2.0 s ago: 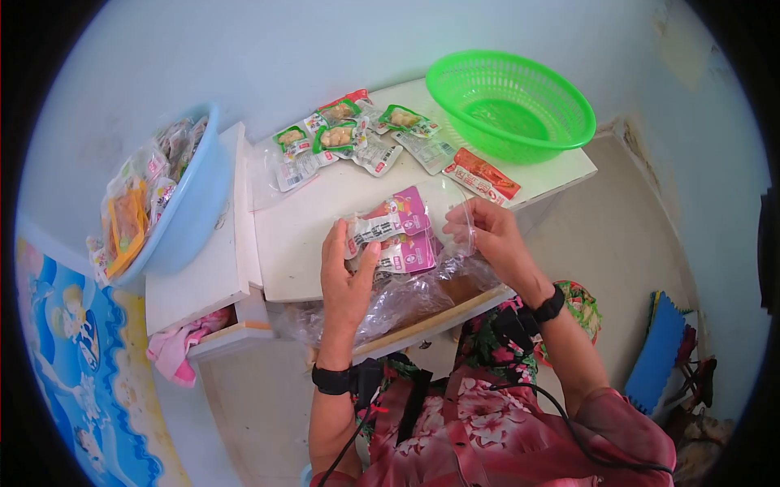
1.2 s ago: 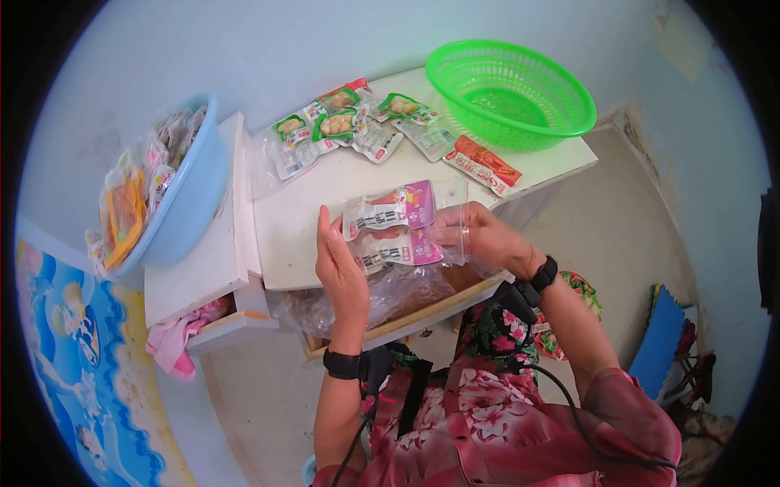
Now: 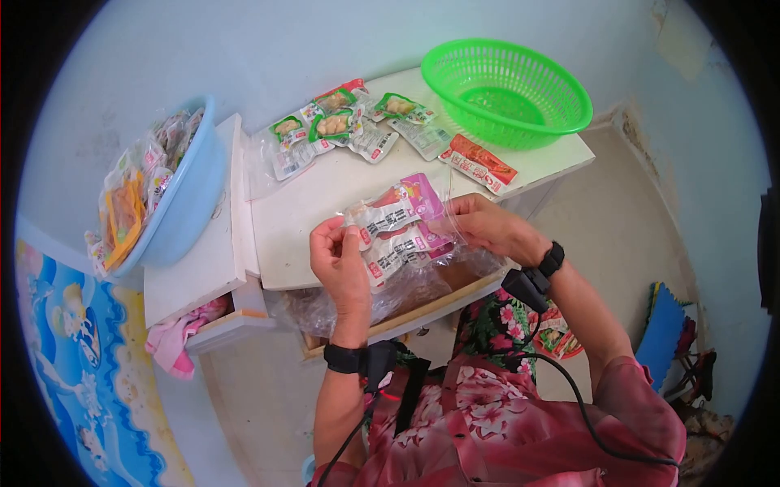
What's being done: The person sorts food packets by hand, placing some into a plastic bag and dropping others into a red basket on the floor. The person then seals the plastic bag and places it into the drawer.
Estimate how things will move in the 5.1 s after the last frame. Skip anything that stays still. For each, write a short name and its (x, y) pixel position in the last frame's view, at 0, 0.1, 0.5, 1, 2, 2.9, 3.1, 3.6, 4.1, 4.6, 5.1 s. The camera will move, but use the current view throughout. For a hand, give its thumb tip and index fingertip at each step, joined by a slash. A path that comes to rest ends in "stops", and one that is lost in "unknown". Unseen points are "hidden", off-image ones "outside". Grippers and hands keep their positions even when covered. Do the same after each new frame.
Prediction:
clear zip bag of purple snack packets: (397, 229) (397, 229) (399, 230) (406, 219) (322, 216) (344, 229) (346, 226) (354, 226) (351, 219) (333, 210) (355, 209)
left hand: (352, 229)/(339, 219) (352, 228)/(338, 220) (352, 227)/(339, 220) (431, 274)/(420, 224) (282, 233)/(284, 211) (365, 265)/(332, 228) (372, 267)/(342, 225) (372, 263)/(342, 224) (374, 259)/(345, 224) (375, 235)/(332, 226) (348, 266)/(294, 232)
right hand: (432, 224)/(439, 238) (432, 228)/(445, 240) (435, 241)/(453, 251) (434, 227)/(434, 239) (361, 251)/(349, 181) (379, 261)/(359, 203) (385, 256)/(362, 203) (392, 251)/(369, 207) (394, 240)/(374, 201) (365, 269)/(371, 204) (389, 225)/(368, 183)

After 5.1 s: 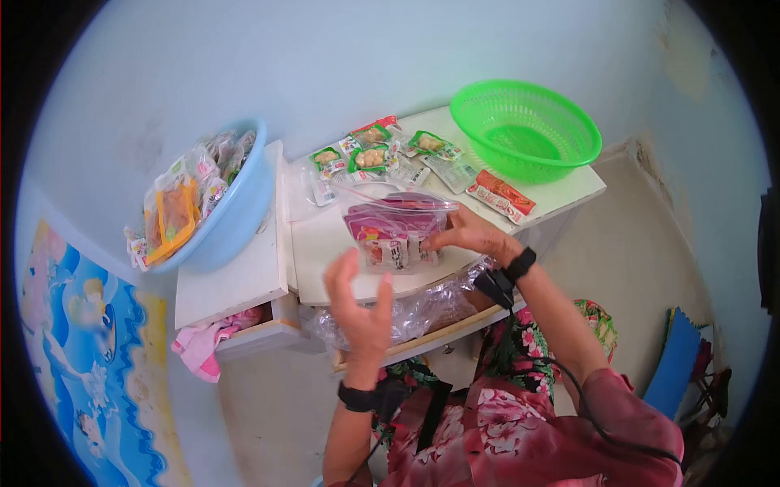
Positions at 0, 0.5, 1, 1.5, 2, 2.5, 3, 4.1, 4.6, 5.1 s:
clear zip bag of purple snack packets: (395, 231) (392, 233) (390, 229) (397, 217) (401, 221) (400, 220) (425, 224) (402, 223) (403, 235) (399, 244)
left hand: (387, 282)/(342, 247) (352, 227)/(348, 207) (335, 193)/(340, 182) (322, 191)/(334, 181) (335, 190)/(342, 181) (344, 190)/(338, 175) (438, 162)/(433, 153) (353, 200)/(363, 194) (364, 220)/(372, 210) (365, 222)/(363, 231)
right hand: (425, 246)/(406, 210) (420, 234)/(406, 198) (440, 174)/(439, 171) (443, 155)/(440, 146) (443, 163)/(444, 166) (447, 156)/(444, 156) (452, 158)/(452, 157) (447, 158)/(449, 163) (445, 202)/(442, 203) (409, 244)/(422, 227)

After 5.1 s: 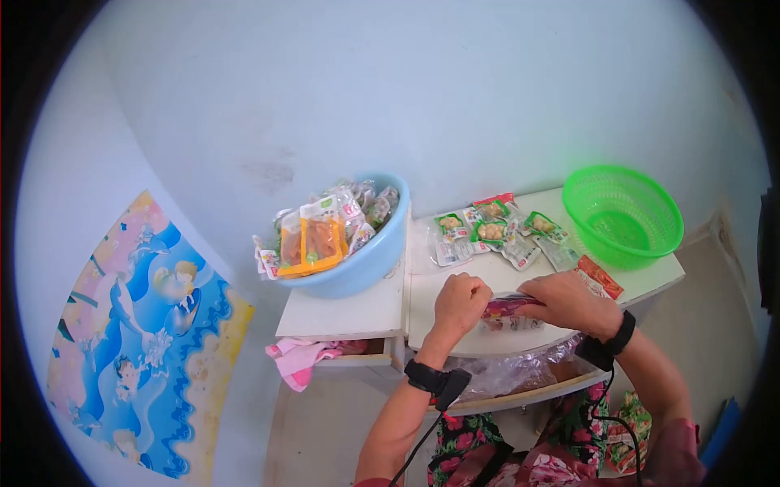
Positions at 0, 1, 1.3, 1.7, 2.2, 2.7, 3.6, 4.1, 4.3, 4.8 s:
clear zip bag of purple snack packets: (509, 312) (523, 305) (512, 268) (376, 152) (363, 184) (360, 190) stops
clear zip bag: hidden hidden hidden hidden hidden hidden hidden (556, 354) (522, 362) (535, 359)
left hand: (486, 289)/(482, 296) (528, 330)/(517, 313) (519, 297)/(510, 294) (388, 151)/(375, 153) (368, 184)/(352, 211) (459, 214)/(448, 219) (521, 327)/(521, 324) (466, 339)/(469, 333) (461, 371)/(461, 366) (487, 393)/(470, 369)
right hand: (520, 313)/(532, 300) (536, 293)/(536, 282) (588, 268)/(579, 261) (588, 356)/(584, 349) (584, 385)/(580, 378) (576, 385)/(571, 380) (667, 405)/(664, 403) (596, 363)/(594, 352) (531, 379)/(527, 368) (566, 336)/(561, 333)

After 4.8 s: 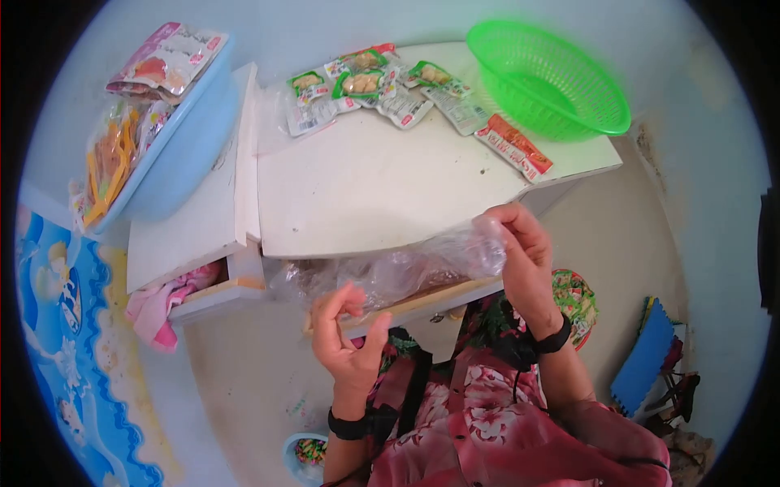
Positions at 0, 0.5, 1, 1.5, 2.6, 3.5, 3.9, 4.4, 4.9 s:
clear zip bag: (445, 258) (471, 245) (403, 278) (411, 272) (222, 215) (329, 180) (318, 184) (330, 178) (330, 178)
purple and white snack packet: (405, 106) (405, 106) (405, 106) (405, 106) (405, 106) (405, 106) (399, 103) (433, 139) (415, 176)
left hand: (383, 317)/(348, 285) (398, 283)/(348, 236) (339, 281)/(341, 273) (316, 281)/(339, 266) (167, 314)/(161, 322) (380, 190)/(389, 189) (378, 193)/(386, 188) (410, 186)/(405, 157) (418, 201)/(419, 190)
right hand: (492, 226)/(483, 221) (556, 213)/(541, 210) (532, 215)/(510, 205) (485, 232)/(476, 228) (469, 217)/(466, 205) (421, 120)/(428, 106) (402, 116)/(410, 106) (465, 158)/(453, 161) (419, 189)/(412, 177)

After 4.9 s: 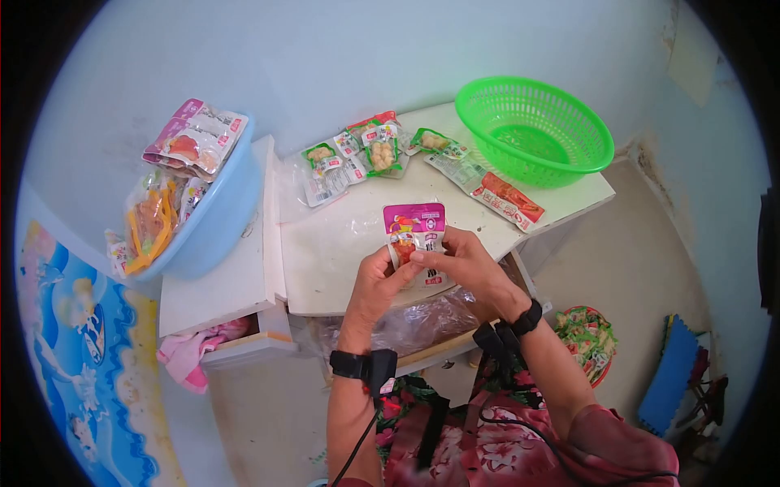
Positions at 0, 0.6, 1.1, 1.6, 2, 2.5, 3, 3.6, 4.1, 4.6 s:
clear zip bag: (341, 250) (341, 250) (341, 250) (341, 250) (341, 250) (376, 240) (410, 237) (402, 257) (388, 254) (396, 257)
purple and white snack packet: (416, 241) (415, 239) (395, 228) (455, 246) (507, 252) (517, 258) (480, 264) (398, 270) (371, 278) (371, 278)
left hand: (419, 262)/(420, 253) (417, 263)/(417, 256) (404, 251)/(405, 240) (397, 251)/(396, 239) (423, 259)/(414, 254) (431, 270)/(425, 274) (461, 282)/(460, 280) (458, 285)/(460, 279) (422, 280)/(421, 280) (433, 286)/(430, 284)
right hand: (417, 253)/(412, 243) (413, 252)/(411, 249) (422, 251)/(419, 237) (475, 232)/(473, 240) (533, 252)/(526, 252) (540, 260)/(533, 255) (502, 268)/(492, 259) (447, 275)/(443, 278) (472, 245)/(465, 237) (521, 218)/(539, 212)

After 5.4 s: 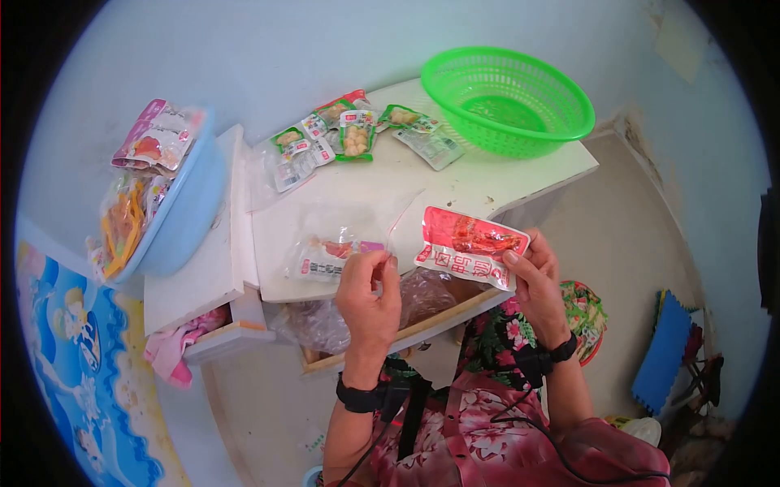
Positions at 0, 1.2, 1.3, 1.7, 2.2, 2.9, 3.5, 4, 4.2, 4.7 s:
clear zip bag: (345, 237) (359, 246) (360, 245) (370, 244) stops
red and white snack packet: (472, 247) (493, 234) (504, 224) (478, 198) (477, 179) stops
purple and white snack packet: (301, 166) (301, 166) (301, 166) (301, 166) (301, 166) (301, 166) (314, 152) (299, 147) (329, 176) (444, 323)
left hand: (390, 261)/(387, 261) (408, 283)/(407, 270) (410, 286)/(402, 272) (415, 291)/(406, 273) (417, 293)/(407, 273) (309, 187)/(298, 174) (321, 169)/(310, 146) (285, 134)/(291, 130) (311, 163)/(318, 154) (448, 332)/(448, 317)
right hand: (509, 251)/(513, 245) (528, 235)/(525, 231) (539, 227)/(535, 223) (505, 208)/(506, 204) (511, 204)/(518, 183) (481, 278)/(473, 275) (511, 292)/(505, 287) (510, 292)/(504, 289) (508, 289)/(504, 282) (450, 299)/(450, 295)

